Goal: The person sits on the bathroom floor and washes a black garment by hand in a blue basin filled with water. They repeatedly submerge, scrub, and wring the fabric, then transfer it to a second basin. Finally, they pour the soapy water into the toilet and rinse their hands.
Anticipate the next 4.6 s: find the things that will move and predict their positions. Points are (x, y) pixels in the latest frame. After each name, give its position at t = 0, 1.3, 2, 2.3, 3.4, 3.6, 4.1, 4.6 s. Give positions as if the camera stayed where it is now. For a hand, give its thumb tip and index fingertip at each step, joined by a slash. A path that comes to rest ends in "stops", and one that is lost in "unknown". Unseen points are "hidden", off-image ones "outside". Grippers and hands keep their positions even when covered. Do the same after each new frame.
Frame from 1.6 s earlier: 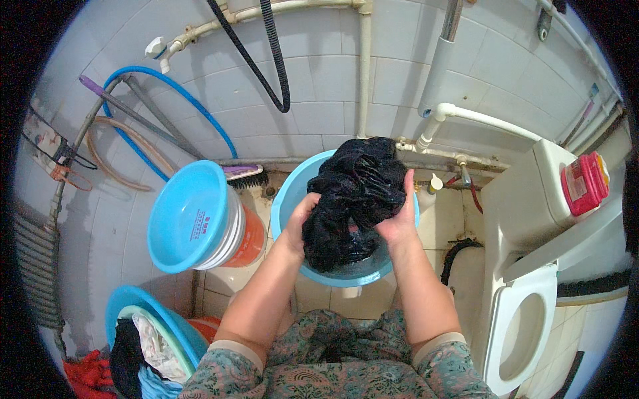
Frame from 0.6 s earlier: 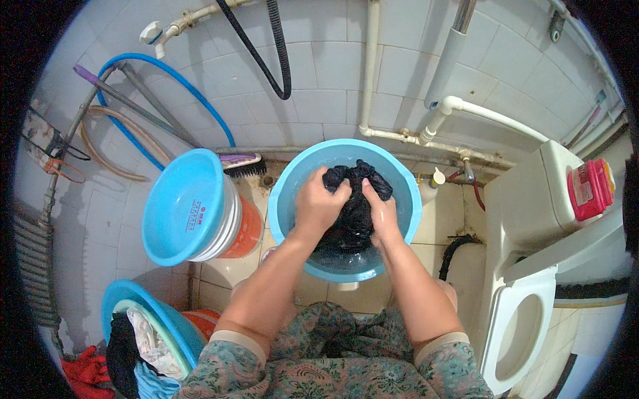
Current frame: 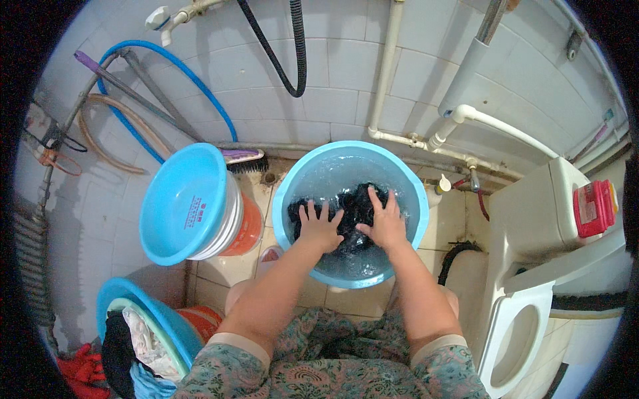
black garment: (346, 219) (350, 219) (339, 220) (345, 230) (332, 229) (342, 238) stops
left hand: (342, 237)/(340, 211) (331, 181)/(327, 157) (287, 195)/(296, 182) (317, 221)/(333, 193) (330, 177)/(330, 173) (353, 207)/(360, 201) (363, 221)/(365, 206) (360, 217)/(360, 204)
right hand: (363, 228)/(373, 187) (375, 219)/(396, 168) (391, 248)/(388, 222) (392, 221)/(391, 211) (375, 227)/(365, 222) (374, 220)/(369, 209) (375, 214)/(374, 192) (372, 215)/(370, 198)

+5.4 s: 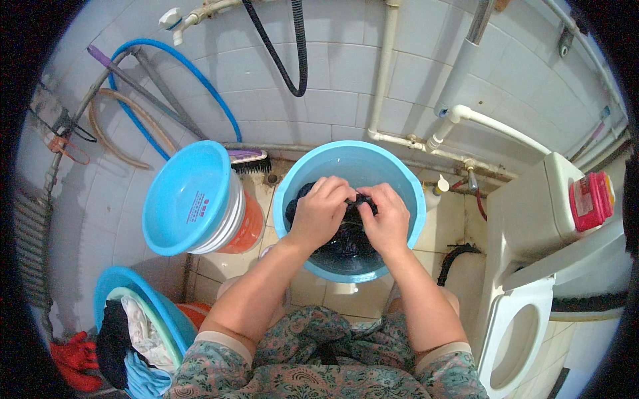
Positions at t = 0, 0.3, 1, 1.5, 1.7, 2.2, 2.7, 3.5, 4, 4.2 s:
black garment: (347, 227) (350, 220) (324, 218) (350, 206) (349, 216) (353, 222) (351, 227) (354, 208) (353, 212) (353, 215)
left hand: (343, 201)/(350, 193) (332, 212)/(336, 193) (275, 221)/(266, 192) (263, 170)/(264, 143) (297, 190)/(305, 167) (337, 235)/(344, 209) (334, 237)/(344, 213) (261, 169)/(260, 149) (301, 199)/(305, 178) (325, 210)/(322, 195)
right hand: (362, 204)/(364, 194) (382, 192)/(382, 183) (385, 223)/(385, 212) (441, 174)/(442, 166) (401, 201)/(411, 179) (372, 235)/(368, 211) (369, 237)/(364, 216) (453, 188)/(449, 174) (403, 217)/(410, 199) (398, 207)/(405, 193)

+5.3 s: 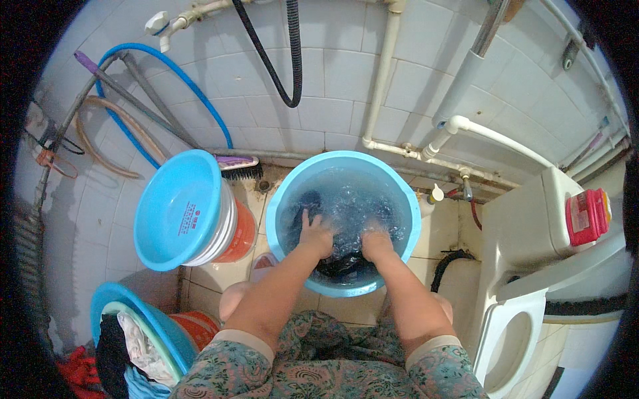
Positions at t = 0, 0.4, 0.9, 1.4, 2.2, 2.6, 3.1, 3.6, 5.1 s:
black garment: (344, 239) (339, 227) (344, 223) (341, 236) (354, 228) (343, 223) (350, 227) (338, 212) (343, 235)
left hand: (330, 247)/(338, 223) (296, 178)/(289, 174) (305, 184)/(298, 177) (327, 239)/(337, 215) (344, 204)/(345, 201) (369, 250)/(371, 212) (368, 235)/(337, 174) (315, 153)/(308, 131) (328, 238)/(305, 204)
right hand: (365, 240)/(366, 234) (399, 195)/(393, 198) (394, 207)/(397, 205) (352, 249)/(361, 221) (386, 197)/(373, 197) (359, 213)/(366, 199) (350, 228)/(355, 203) (364, 255)/(386, 199) (376, 221)/(367, 193)

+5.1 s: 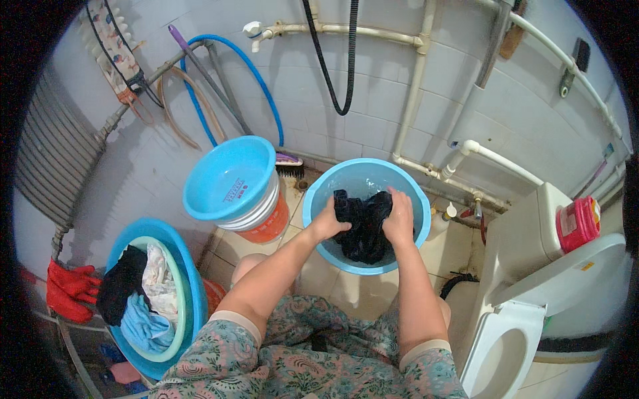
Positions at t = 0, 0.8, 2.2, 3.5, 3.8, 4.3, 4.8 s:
black garment: (363, 223) (371, 229) (395, 182) (381, 224) (375, 220) (399, 182) (379, 208)
left hand: (351, 225)/(338, 195) (319, 171)/(316, 162) (333, 181)/(332, 167) (327, 173)/(324, 163) (315, 169)/(316, 161) (310, 170)/(311, 163) (313, 167)/(315, 160)
right hand: (392, 215)/(388, 191) (364, 243)/(362, 225) (427, 125)/(435, 113) (376, 209)/(377, 201) (387, 218)/(389, 203) (454, 129)/(450, 126) (399, 192)/(402, 169)

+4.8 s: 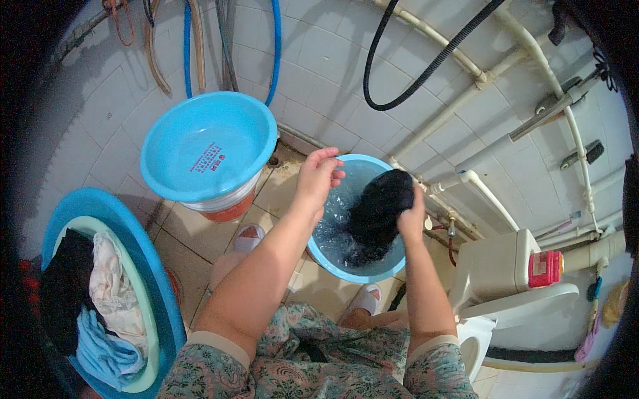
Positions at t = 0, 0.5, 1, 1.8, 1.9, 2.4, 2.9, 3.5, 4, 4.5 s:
black garment: (379, 214) (396, 222) (417, 220) (377, 234) (374, 238) (382, 248) (389, 241) (385, 241) (360, 243) (384, 231)
left hand: (338, 160)/(337, 151) (366, 172)/(369, 168) (388, 245)/(385, 183) (366, 240)/(373, 229) (361, 242)/(372, 234) (375, 260)/(381, 255) (393, 259)/(386, 232) (389, 260)/(382, 247) (376, 265)/(363, 239) (383, 247)/(379, 214)
right hand: (404, 204)/(412, 182) (416, 214)/(417, 197) (453, 215)/(447, 199) (410, 247)/(432, 212) (407, 246)/(437, 216) (413, 251)/(418, 234) (410, 242)/(424, 207) (421, 209)/(414, 207) (389, 213)/(386, 213) (423, 209)/(413, 198)

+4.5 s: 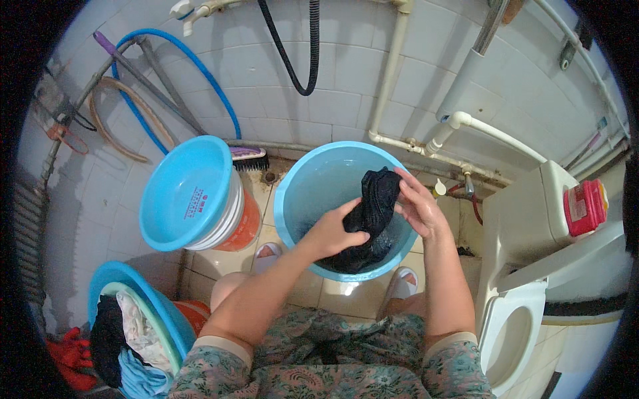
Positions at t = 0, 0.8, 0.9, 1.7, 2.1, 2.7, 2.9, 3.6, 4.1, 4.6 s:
black garment: (366, 219) (360, 238) (360, 239) (319, 197) (348, 209) (360, 205) (354, 215) (330, 232) (345, 227) (343, 236)
left hand: (365, 240)/(358, 202) (376, 263)/(359, 215) (375, 264)/(360, 219) (302, 167)/(310, 163) (333, 213)/(357, 199) (344, 219)/(356, 212) (286, 191)/(333, 192) (347, 214)/(360, 215) (344, 215)/(371, 213) (357, 228)/(361, 219)
right hand: (403, 181)/(393, 171) (381, 202)/(380, 203) (378, 204)/(380, 204) (377, 218)/(348, 252) (390, 195)/(361, 197) (361, 214)/(360, 209) (373, 199)/(373, 193) (368, 191)/(352, 205) (409, 191)/(367, 181) (367, 198)/(380, 182)

